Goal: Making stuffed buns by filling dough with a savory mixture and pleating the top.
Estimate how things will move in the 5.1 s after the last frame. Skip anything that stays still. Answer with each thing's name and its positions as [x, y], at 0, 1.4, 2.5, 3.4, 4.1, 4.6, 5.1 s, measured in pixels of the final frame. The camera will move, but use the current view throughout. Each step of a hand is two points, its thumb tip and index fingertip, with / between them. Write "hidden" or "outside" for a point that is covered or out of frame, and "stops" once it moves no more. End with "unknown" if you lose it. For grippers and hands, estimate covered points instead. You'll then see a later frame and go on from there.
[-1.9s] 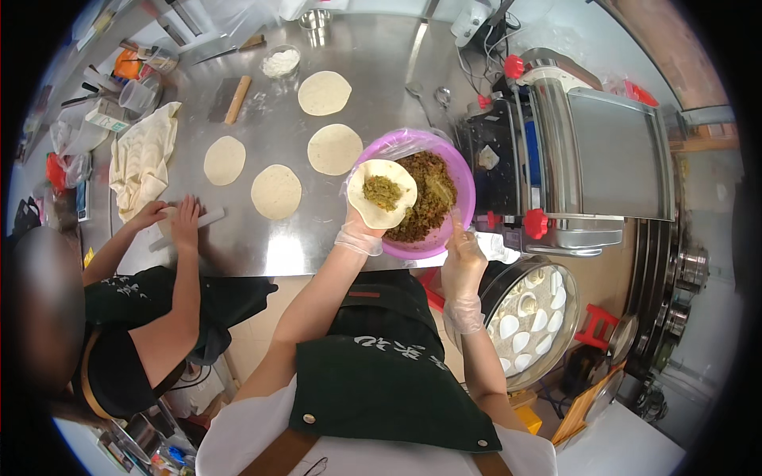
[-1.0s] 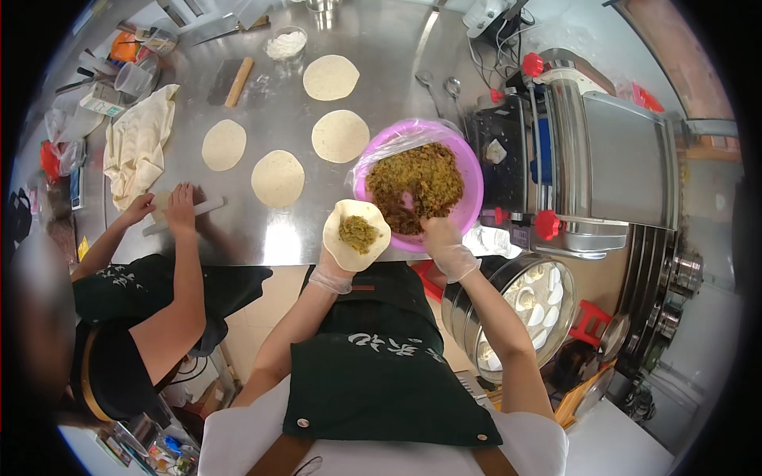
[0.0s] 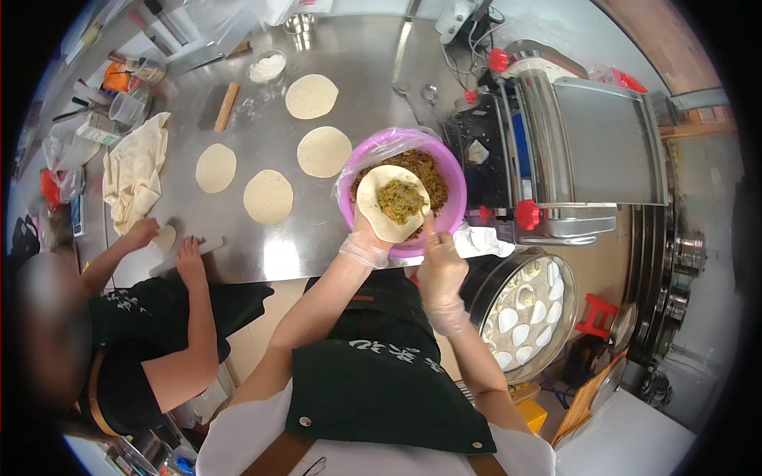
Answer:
dough wrapper with filling (bun): [394, 202] [396, 196] [396, 194] [400, 199] [396, 200] [386, 198] [329, 230]
metal filling spatula: [420, 212] [425, 213] [418, 206] [419, 211] [418, 214] [431, 195] [394, 206]
left hand: [402, 184]/[409, 182] [383, 164]/[408, 172] [379, 169]/[400, 164] [390, 167]/[404, 167] [386, 167]/[403, 173] [374, 166]/[390, 167] [314, 205]/[323, 206]
right hand: [433, 247]/[431, 216] [433, 247]/[435, 222] [423, 248]/[428, 217] [430, 248]/[434, 222] [438, 253]/[430, 221] [444, 247]/[443, 215] [407, 227]/[400, 218]

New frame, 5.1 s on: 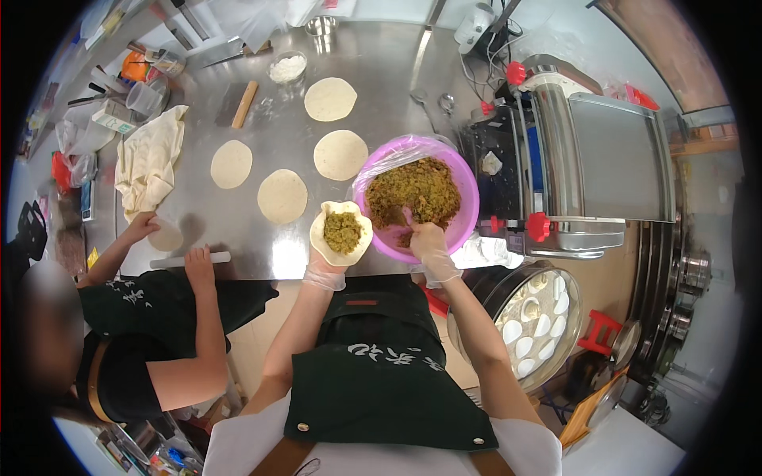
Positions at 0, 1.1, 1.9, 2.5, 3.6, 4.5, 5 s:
dough wrapper with filling (bun): [341, 233] [404, 203] [378, 202] [385, 213] [384, 220] [383, 233] [385, 237]
metal filling spatula: [405, 212] [415, 214] [427, 230] hidden hidden hidden hidden
left hand: [327, 208]/[336, 209] [396, 178]/[415, 183] [359, 175]/[389, 166] [362, 186]/[398, 169] [352, 192]/[394, 174] [336, 198]/[397, 180] [347, 197]/[407, 181]
right hand: [417, 233]/[410, 225] [425, 254]/[425, 223] [436, 238]/[441, 217] [412, 247]/[415, 232] [419, 248]/[425, 240] [422, 255]/[425, 237] [425, 262]/[434, 243]

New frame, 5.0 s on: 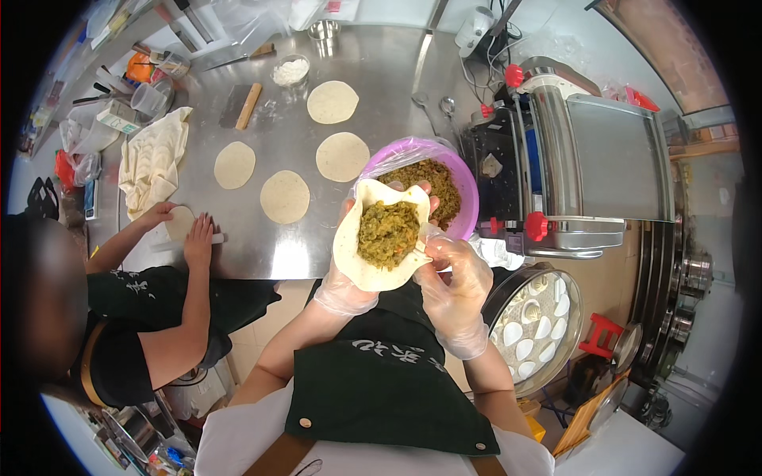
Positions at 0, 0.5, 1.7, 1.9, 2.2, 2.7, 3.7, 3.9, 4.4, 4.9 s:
dough wrapper with filling (bun): [383, 234] [391, 232] [397, 238] [400, 238] [402, 237] [402, 238] [403, 247] [401, 248] [396, 235] [391, 236]
left hand: [346, 195]/[405, 180] [363, 190]/[418, 181] [410, 248]/[414, 219] [414, 250]/[415, 220] [417, 253]/[419, 222] [418, 242]/[421, 217] [421, 236]/[434, 221] [419, 244]/[431, 229] [398, 227]/[415, 206] [405, 231]/[413, 208]

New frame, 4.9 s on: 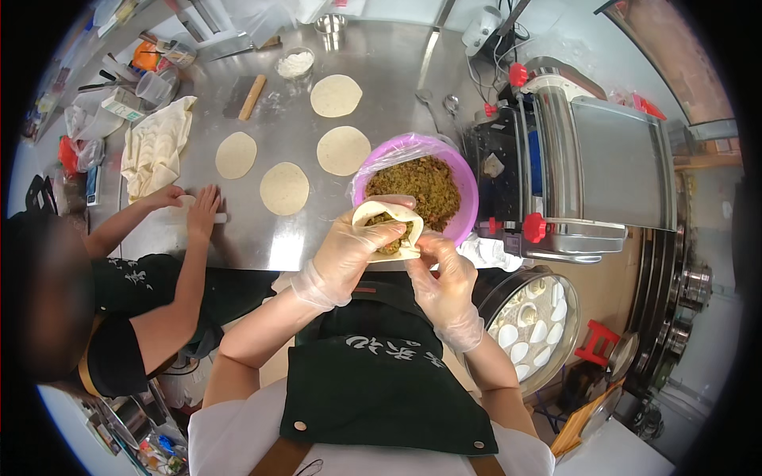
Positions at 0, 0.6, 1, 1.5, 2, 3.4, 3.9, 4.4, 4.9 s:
dough wrapper with filling (bun): [388, 231] [392, 232] [395, 234] [403, 227] [398, 228] [409, 230] [407, 221] [426, 233] [423, 274]
left hand: [402, 226]/[411, 204] [408, 226]/[418, 210] [408, 234]/[423, 210] [412, 228]/[419, 201] [408, 225]/[413, 195] [412, 231]/[429, 195] [388, 206]/[417, 181] [404, 198]/[441, 209] [472, 207]/[471, 249]
right hand: [410, 253]/[420, 235] [411, 254]/[418, 241] [414, 254]/[419, 241] [415, 248]/[425, 236] [412, 246]/[419, 227] [415, 238]/[425, 222] [424, 243]/[429, 232] [442, 245]/[454, 234] [454, 294]/[454, 284]

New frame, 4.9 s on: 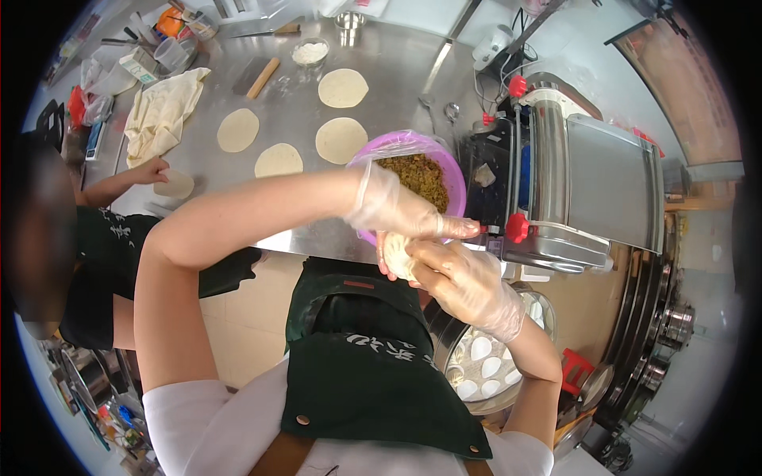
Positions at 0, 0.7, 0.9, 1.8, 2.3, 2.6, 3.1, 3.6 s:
dough wrapper with filling (bun): [400, 255] [442, 237] [441, 247] [374, 237] [325, 289] [293, 286] [289, 300] [309, 260]
left hand: [455, 193]/[451, 240] [404, 212]/[452, 206] [419, 209]/[457, 215] [338, 219]/[384, 202] [319, 227]/[371, 263] [253, 270]/[316, 252] [258, 250]/[327, 275] [275, 228]/[327, 237]
right hand: [429, 278]/[429, 265] [440, 255]/[464, 232] [447, 263]/[465, 245] [425, 257]/[435, 241] [350, 321]/[322, 306] [307, 315]/[330, 292] [308, 310]/[304, 304] [300, 285]/[317, 234]

